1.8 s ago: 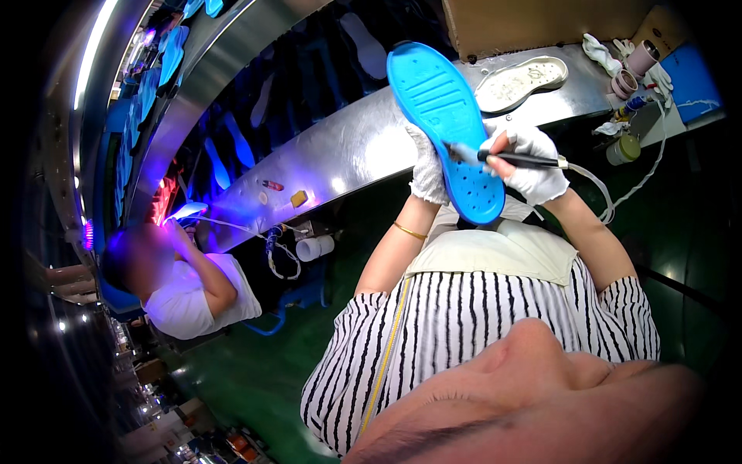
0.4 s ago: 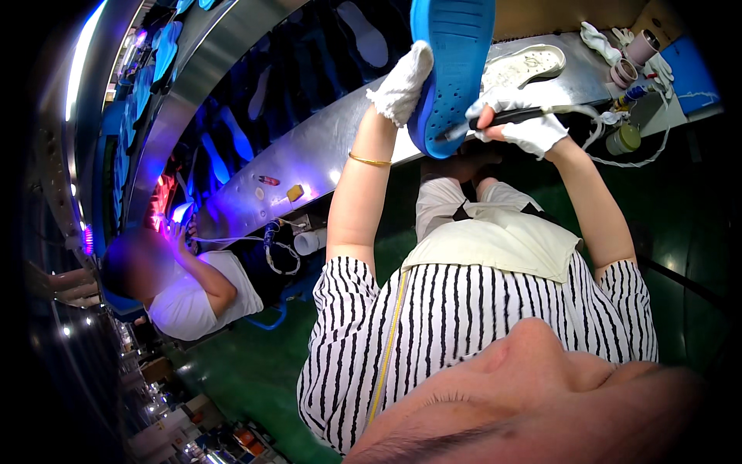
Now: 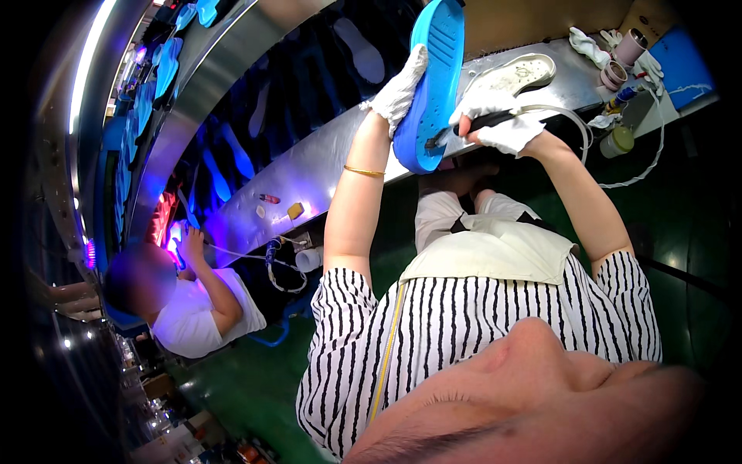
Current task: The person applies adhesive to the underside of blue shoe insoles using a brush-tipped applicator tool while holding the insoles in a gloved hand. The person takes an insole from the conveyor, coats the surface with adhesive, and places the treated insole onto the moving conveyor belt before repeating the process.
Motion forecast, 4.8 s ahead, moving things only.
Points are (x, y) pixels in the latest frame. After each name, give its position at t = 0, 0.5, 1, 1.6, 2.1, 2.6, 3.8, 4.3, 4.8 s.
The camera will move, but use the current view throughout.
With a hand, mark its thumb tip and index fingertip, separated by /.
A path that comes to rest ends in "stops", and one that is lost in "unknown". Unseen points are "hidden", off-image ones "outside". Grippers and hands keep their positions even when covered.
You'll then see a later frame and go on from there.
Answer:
brush-tipped glue applicator: (481, 122) (505, 108) (492, 98) (474, 147) (479, 146) (499, 109) (487, 146) (476, 128) (488, 116)
blue shoe insole: (431, 87) (430, 81) (427, 131) (442, 123) (420, 113) (429, 81) (402, 62) (441, 60) (476, 84)
left hand: (421, 49)/(444, 62) (414, 48)/(439, 59) (396, 114)/(434, 100) (400, 105)/(440, 92) (370, 96)/(415, 76) (384, 100)/(425, 72) (347, 75)/(409, 32) (385, 49)/(432, 46) (439, 59)/(457, 72)
right hand: (473, 140)/(469, 134) (495, 124)/(494, 120) (474, 103)/(482, 93) (462, 140)/(456, 128) (472, 156)/(465, 137) (483, 115)/(485, 106) (474, 159)/(473, 150) (467, 144)/(462, 137) (482, 132)/(477, 127)

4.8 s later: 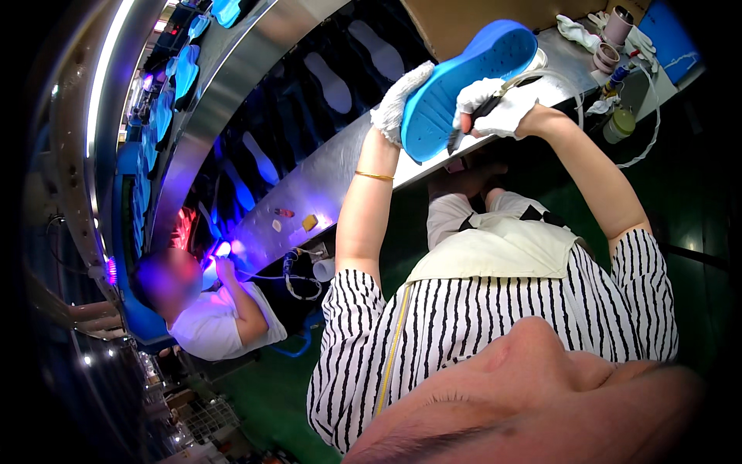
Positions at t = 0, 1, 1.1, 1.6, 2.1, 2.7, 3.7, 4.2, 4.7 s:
brush-tipped glue applicator: (479, 113) (469, 108) (464, 127) (458, 95) (476, 90) (544, 79) (513, 95) (451, 116) (455, 119)
blue shoe insole: (461, 84) (417, 80) (412, 82) (415, 81) (409, 79) outside outside hidden hidden
blue shoe insole: hidden hidden hidden (230, 0) (230, 0) (230, 0) (305, 189) (431, 172) (428, 157)
left hand: (425, 64)/(445, 75) (375, 90)/(424, 70) (373, 94)/(421, 71) (376, 98)/(427, 74) (373, 93)/(417, 75) outside (166, 182)/(207, 189) (353, 149)/(408, 113) (351, 140)/(400, 102)
right hand: (475, 129)/(470, 125) (449, 114)/(449, 114) (443, 135)/(444, 132) (437, 90)/(440, 90) (460, 98)/(455, 83) (520, 81)/(521, 69) (498, 98)/(502, 84) (432, 128)/(435, 113) (438, 132)/(437, 121)

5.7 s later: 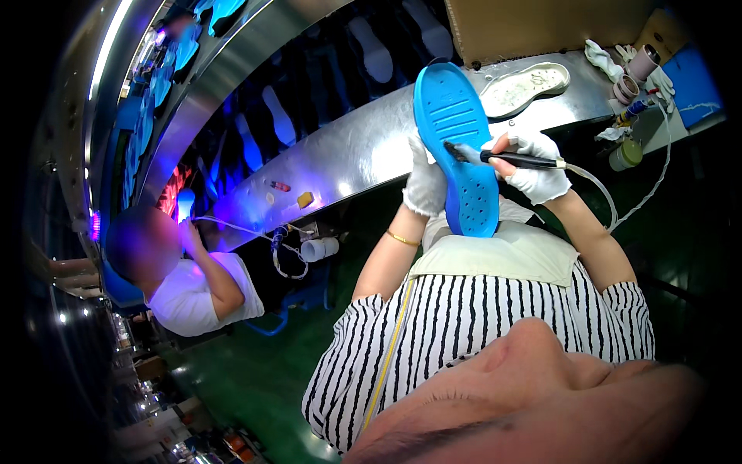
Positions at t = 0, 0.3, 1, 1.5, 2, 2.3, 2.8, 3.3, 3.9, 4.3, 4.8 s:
brush-tipped glue applicator: (508, 159) (509, 152) (497, 144) (497, 134) (489, 135) (491, 130) (520, 92) (510, 81) (487, 136) (483, 152) (504, 114)
blue shoe insole: (459, 148) (449, 130) (373, 83) (419, 65) (449, 89) (439, 91) (383, 55) (465, 137) (442, 124) (431, 113) (438, 89)
left hand: (407, 132)/(459, 121) (405, 127)/(454, 110) (335, 122)/(399, 49) (369, 95)/(445, 51) (441, 48)/(459, 63) (437, 47)/(453, 62) (360, 68)/(399, 56) (434, 110)/(468, 104) (396, 102)/(432, 86) (377, 96)/(421, 76) (391, 102)/(435, 76)
right hand: (492, 165)/(494, 155) (491, 162)/(492, 151) (482, 151)/(481, 141) (489, 155)/(485, 146) (487, 152)/(480, 146) (489, 145)/(484, 140) (507, 109)/(509, 100) (482, 85)/(492, 79) (471, 145)/(470, 130) (474, 159)/(473, 146) (484, 119)/(487, 111)

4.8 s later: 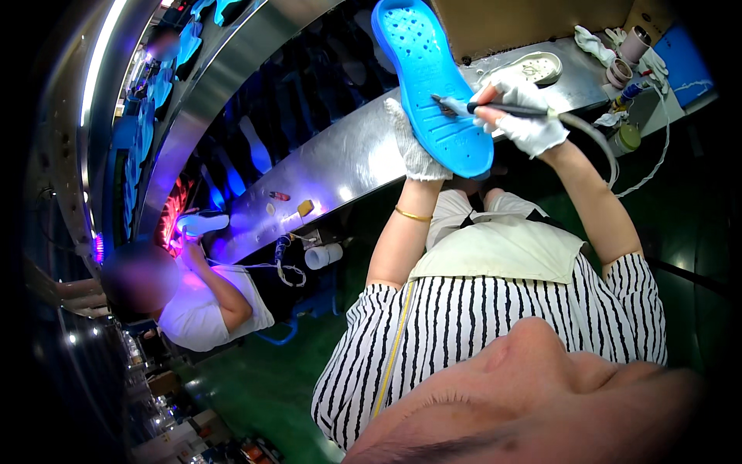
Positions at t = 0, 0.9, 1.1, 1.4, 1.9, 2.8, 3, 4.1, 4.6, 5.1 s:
brush-tipped glue applicator: (499, 109) (485, 128) (487, 136) (499, 129) (482, 124) (511, 102) (477, 149) (499, 61) (540, 95) (570, 91)
blue shoe insole: (431, 88) (401, 70) (403, 63) (412, 64) (449, 69) (452, 83) (429, 71) (455, 103) (416, 45) outside
left hand: (385, 105)/(427, 75) (353, 92)/(400, 44) (354, 80)/(408, 38) (356, 72)/(417, 34) (398, 51)/(433, 54) (401, 69)/(438, 72) (386, 78)/(434, 64) (403, 107)/(456, 93) (356, 63)/(427, 40) outside
right hand: (479, 116)/(482, 107) (468, 144)/(468, 136) (473, 148)/(474, 137) (484, 145)/(483, 136) (474, 148)/(468, 140) (499, 128)/(495, 119) (461, 160)/(464, 153) (479, 65)/(480, 59) (523, 91)/(520, 85) (545, 96)/(550, 86)

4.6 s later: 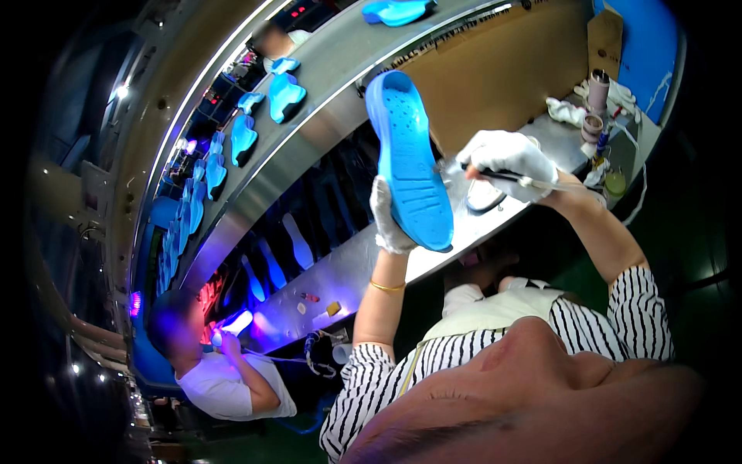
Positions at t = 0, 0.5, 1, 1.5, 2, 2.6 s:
brush-tipped glue applicator: (496, 174) (522, 162) (504, 188) (494, 194) (456, 179) (453, 229)
blue shoe insole: (408, 160) (349, 46) (349, 46) hidden hidden hidden
blue shoe insole: (285, 96) (285, 96) (281, 114) (395, 280) (439, 249) (435, 246)
left hand: (370, 177)/(417, 154) (328, 83)/(319, 67) (269, 141)/(259, 139) (311, 206)/(339, 229) (377, 230)/(425, 196) (380, 227)/(421, 200)
right hand: (485, 175)/(479, 172) (505, 174)/(505, 164) (493, 199)/(490, 189) (478, 203)/(483, 192) (436, 191)/(442, 180) (443, 237)/(443, 228)

